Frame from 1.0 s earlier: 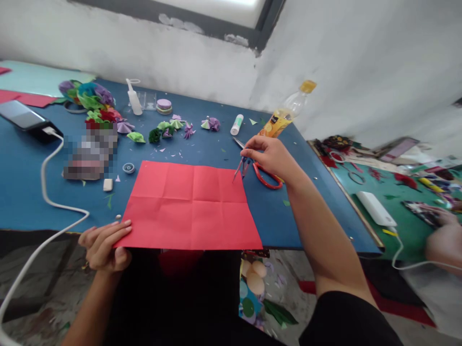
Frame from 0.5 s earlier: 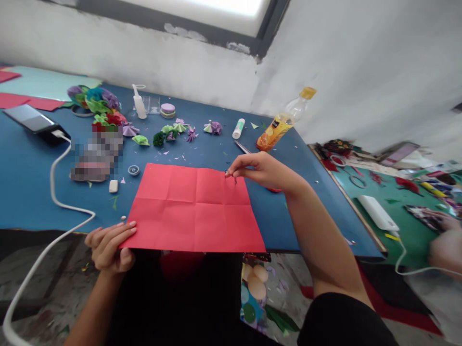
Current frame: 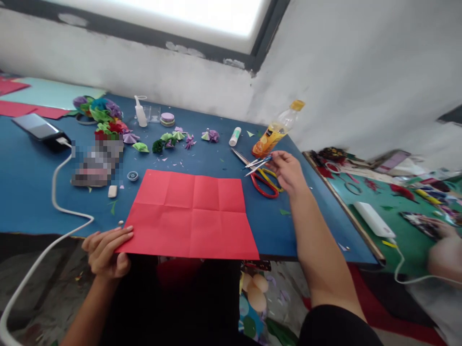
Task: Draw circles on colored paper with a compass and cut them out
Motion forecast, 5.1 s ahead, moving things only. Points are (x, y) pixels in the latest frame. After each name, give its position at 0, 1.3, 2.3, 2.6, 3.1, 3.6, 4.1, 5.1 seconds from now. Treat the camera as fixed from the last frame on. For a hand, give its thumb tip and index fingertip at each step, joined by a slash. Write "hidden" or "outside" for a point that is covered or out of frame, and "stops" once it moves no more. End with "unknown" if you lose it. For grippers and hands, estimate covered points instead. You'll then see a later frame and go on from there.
creased red paper sheet: hidden (185, 212) (186, 221) (186, 235) (187, 237) stops
blue and silver drawing compass: (259, 163) hidden (227, 167) stops
small white eraser: (113, 191) (117, 190) (222, 186) (219, 192) (219, 187) (223, 181) (229, 180) (219, 186)

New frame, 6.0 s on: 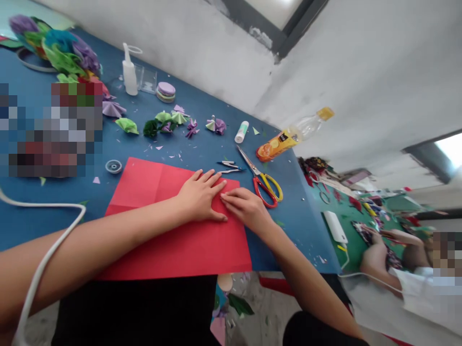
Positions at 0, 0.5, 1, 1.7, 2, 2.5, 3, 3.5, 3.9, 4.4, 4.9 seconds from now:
small white eraser: (222, 196) (229, 204) (231, 208) (231, 201) (235, 199) (230, 211) (238, 208) (235, 195) (240, 189) (232, 182) (253, 185)
right hand: (226, 204)/(220, 203) (233, 207)/(228, 206) (239, 206)/(235, 207) (233, 202)/(228, 203) (232, 203)/(229, 205) (236, 206)/(232, 206) (242, 205)/(238, 206) (237, 197)/(230, 194) (247, 189)/(233, 187) (242, 186)/(230, 184) (256, 189)/(248, 182)

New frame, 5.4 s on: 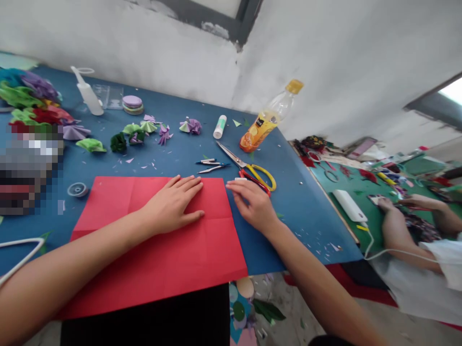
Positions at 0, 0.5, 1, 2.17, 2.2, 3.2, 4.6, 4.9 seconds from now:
creased red paper sheet: (157, 240) (160, 236) (160, 232) (159, 232) (159, 232) (159, 231) stops
blue and silver drawing compass: (212, 165) (211, 165) (221, 163) (217, 183) (217, 184) (211, 184) (219, 199) (210, 190)
left hand: (202, 209)/(203, 184) (202, 208)/(205, 212) (193, 192)/(193, 194) (197, 201)/(192, 191) (197, 201)/(192, 191) (197, 201)/(192, 191) (198, 208)/(192, 190) (196, 211)/(192, 190)
right hand: (236, 191)/(224, 185) (224, 165)/(219, 163) (237, 156)/(234, 152) (232, 173)/(225, 169) (231, 174)/(224, 169) (225, 173)/(215, 174) (216, 183)/(230, 192) (206, 165)/(223, 178)

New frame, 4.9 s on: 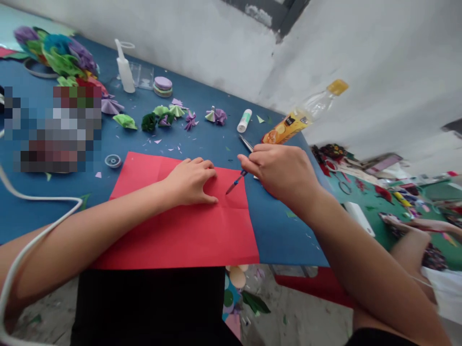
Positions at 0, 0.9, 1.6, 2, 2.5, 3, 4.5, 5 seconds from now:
creased red paper sheet: (180, 210) (183, 200) (183, 200) (182, 200) (181, 200) hidden (178, 197) (182, 191)
blue and silver drawing compass: (237, 181) (258, 171) (246, 206) (246, 216) (245, 200) (254, 225) (254, 209) (297, 188)
left hand: (216, 199)/(213, 179) (215, 210)/(217, 165) (215, 208)/(217, 165) stops
right hand: (238, 156)/(250, 171) (283, 161)/(279, 161) (269, 197)/(261, 200) (261, 206)/(252, 210) (266, 189)/(267, 192) (260, 218)/(285, 233) (285, 204)/(280, 206) (312, 196)/(311, 201)

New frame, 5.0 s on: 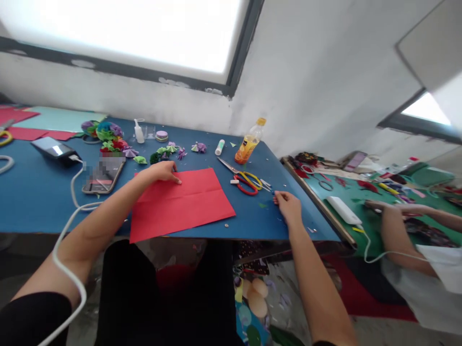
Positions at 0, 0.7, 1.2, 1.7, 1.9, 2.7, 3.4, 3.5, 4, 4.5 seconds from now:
creased red paper sheet: (180, 200) (188, 129) (197, 102) (200, 139) (202, 145) (198, 150) (197, 153) (197, 154) (195, 152) (200, 150)
blue and silver drawing compass: (268, 188) (266, 187) (265, 185) (261, 180) (266, 186) (266, 186) (266, 186) (266, 186) (266, 186) hidden
left hand: (181, 184)/(177, 173) (150, 126)/(154, 127) (168, 96)/(171, 99) (170, 134)/(171, 138) (174, 139)/(175, 141) (172, 146)/(175, 149) (174, 149)/(178, 151) (174, 149)/(178, 151) (172, 148)/(178, 145) (172, 145)/(179, 142)
right hand: (274, 190)/(276, 195) (271, 193)/(269, 196) (271, 189)/(272, 192) (253, 177)/(252, 177) (234, 157)/(229, 159) (224, 157)/(218, 164) (220, 160)/(214, 161) (220, 160)/(214, 160) (219, 161)/(225, 154) (212, 162)/(222, 156)

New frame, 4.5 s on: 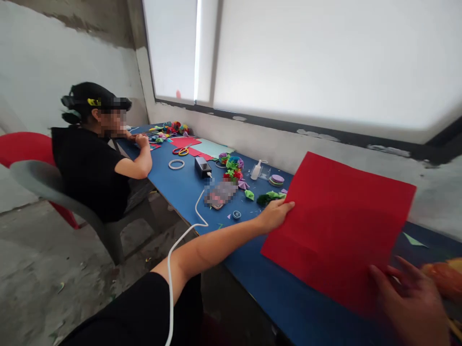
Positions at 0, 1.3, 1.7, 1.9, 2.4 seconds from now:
creased red paper sheet: (338, 229) (265, 173) (251, 158) (254, 161) (314, 211)
left hand: (294, 204)/(306, 204) (254, 176)/(253, 168) (255, 175)/(253, 165) (254, 174)/(254, 164) (288, 192)/(300, 191)
right hand: (360, 258)/(386, 260) (358, 257)/(369, 252) (350, 256)/(360, 251) (349, 255)/(360, 251) (343, 256)/(351, 253)

